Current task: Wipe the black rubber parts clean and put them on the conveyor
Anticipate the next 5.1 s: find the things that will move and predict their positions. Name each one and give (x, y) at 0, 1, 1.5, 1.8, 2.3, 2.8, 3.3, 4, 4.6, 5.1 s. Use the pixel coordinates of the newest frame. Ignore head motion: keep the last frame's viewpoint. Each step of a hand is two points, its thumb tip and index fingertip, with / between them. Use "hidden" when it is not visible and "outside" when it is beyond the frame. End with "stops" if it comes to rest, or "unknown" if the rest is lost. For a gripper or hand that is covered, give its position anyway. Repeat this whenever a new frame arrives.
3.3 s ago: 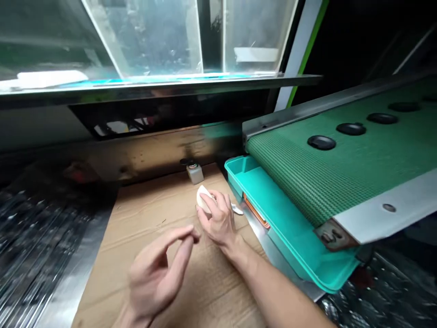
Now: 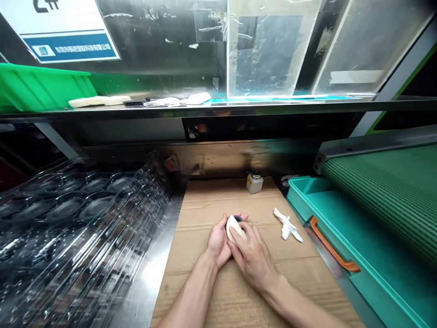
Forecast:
white round wiping pad: (234, 228) (250, 225) (248, 234) (255, 233) (244, 218) (242, 220) (242, 223) (261, 214) (263, 215) (252, 237)
black round rubber part: (237, 220) (235, 223) (242, 225) (243, 228) (240, 227) (239, 226) (240, 229) (242, 228) (242, 227) (244, 225)
left hand: (230, 214)/(241, 213) (230, 212)/(240, 211) (240, 216)/(247, 214) (240, 217)/(248, 217) (238, 217)/(247, 216) (238, 218)/(247, 216) (240, 218)/(251, 217) (239, 218)/(248, 217) stops
right hand: (234, 238)/(230, 221) (251, 233)/(250, 214) (249, 227)/(243, 224) (253, 227)/(246, 225) (249, 223)/(245, 219) (246, 226)/(244, 220) (247, 226)/(245, 218) (265, 213)/(263, 205) (268, 214)/(265, 208) (252, 229)/(246, 229)

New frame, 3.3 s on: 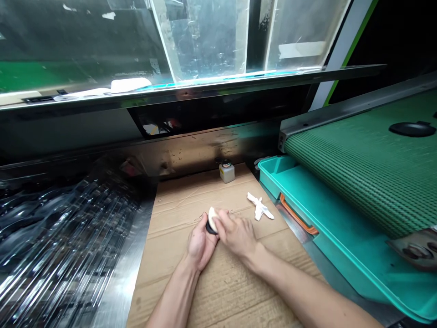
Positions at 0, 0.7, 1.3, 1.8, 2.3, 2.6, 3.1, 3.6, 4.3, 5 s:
white round wiping pad: (213, 219) (232, 205) (233, 206) (223, 231) (221, 230) (235, 210) (232, 212) (232, 213) (232, 213) (218, 224)
left hand: (210, 214)/(221, 211) (209, 214)/(219, 211) (206, 215)/(215, 210) (208, 214)/(216, 209) (211, 214)/(218, 210) (202, 212)/(210, 206) (227, 229)/(207, 203) (232, 231)/(203, 204) (231, 230)/(203, 205) (206, 214)/(220, 211)
right hand: (216, 221)/(216, 212) (234, 203)/(232, 196) (236, 204)/(235, 198) (221, 222)/(218, 223) (223, 222)/(218, 223) (235, 204)/(232, 204) (231, 210)/(228, 206) (230, 212)/(228, 208) (230, 212)/(228, 208) (222, 218)/(220, 206)

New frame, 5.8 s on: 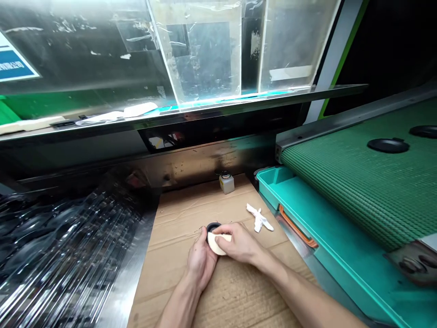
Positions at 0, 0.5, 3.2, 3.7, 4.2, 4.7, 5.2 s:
white round wiping pad: (218, 242) (233, 217) hidden (233, 220) (211, 235) (215, 232) (217, 250)
black round rubber part: (214, 230) (214, 233) (180, 220) stops
black round rubber part: (388, 145) (388, 145) (385, 133) (194, 243) (207, 246) stops
left hand: (210, 226)/(218, 223) (208, 226)/(218, 224) (403, 136)/(382, 134) (186, 234)/(196, 230) (198, 238)/(207, 229) (197, 237)/(205, 229) (195, 238)/(202, 230)
right hand: (221, 236)/(214, 231) (236, 215)/(231, 208) unknown

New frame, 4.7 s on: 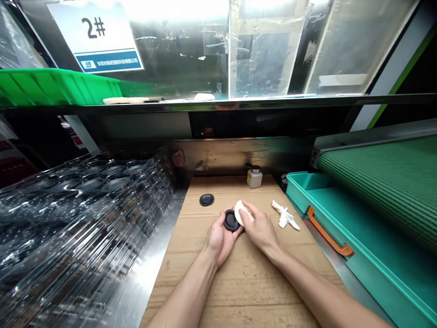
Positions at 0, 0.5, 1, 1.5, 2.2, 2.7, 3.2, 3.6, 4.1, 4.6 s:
white round wiping pad: (241, 212) (242, 227) (235, 235) (237, 223) (235, 216) (235, 220) (233, 224) (245, 211) (248, 219) (247, 220)
black round rubber part: (231, 220) (230, 220) (230, 220) (230, 223) (230, 221) (230, 222) (228, 222) (233, 221) (222, 217) (222, 217)
left hand: (226, 211)/(233, 207) (224, 211)/(231, 207) (224, 213)/(231, 209) (225, 213)/(232, 209) (226, 213)/(235, 209) (229, 213)/(237, 209) (228, 213)/(236, 209) (225, 211)/(233, 208) (214, 209)/(222, 205) (215, 210)/(223, 205)
right hand: (242, 214)/(241, 205) (240, 221)/(239, 216) (235, 224)/(234, 220) (239, 219)/(237, 210) (237, 219)/(235, 210) (238, 219)/(239, 208) (237, 219)/(238, 207) (248, 209)/(248, 201) (249, 215)/(248, 210) (248, 215)/(247, 212)

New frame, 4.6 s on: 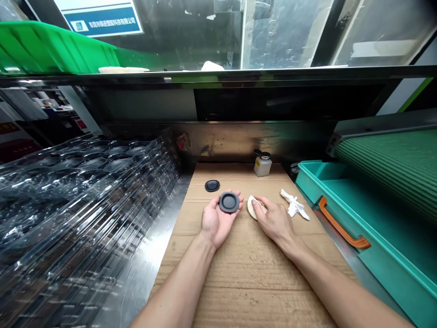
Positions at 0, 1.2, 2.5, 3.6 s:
white round wiping pad: (254, 207) (248, 220) (259, 201) (263, 198)
black round rubber part: (229, 202) (242, 207) (249, 209) (242, 203)
left hand: (221, 196)/(230, 191) (238, 201)/(247, 199) (265, 222)/(239, 184) (255, 213)/(231, 181)
right hand: (256, 202)/(254, 199) (247, 212)/(244, 213) (259, 199)/(256, 194) (265, 194)/(264, 188)

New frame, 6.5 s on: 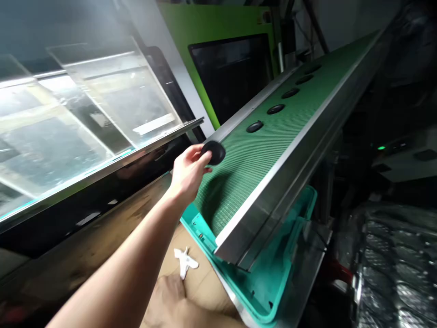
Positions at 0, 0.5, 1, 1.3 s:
white round wiping pad: hidden (144, 307) outside outside
black round rubber part: (212, 152) outside outside outside
left hand: (210, 155)/(210, 150) outside/(113, 326) outside outside/(118, 325)
right hand: (143, 305)/(146, 296) (141, 305)/(149, 294) outside outside/(118, 317)

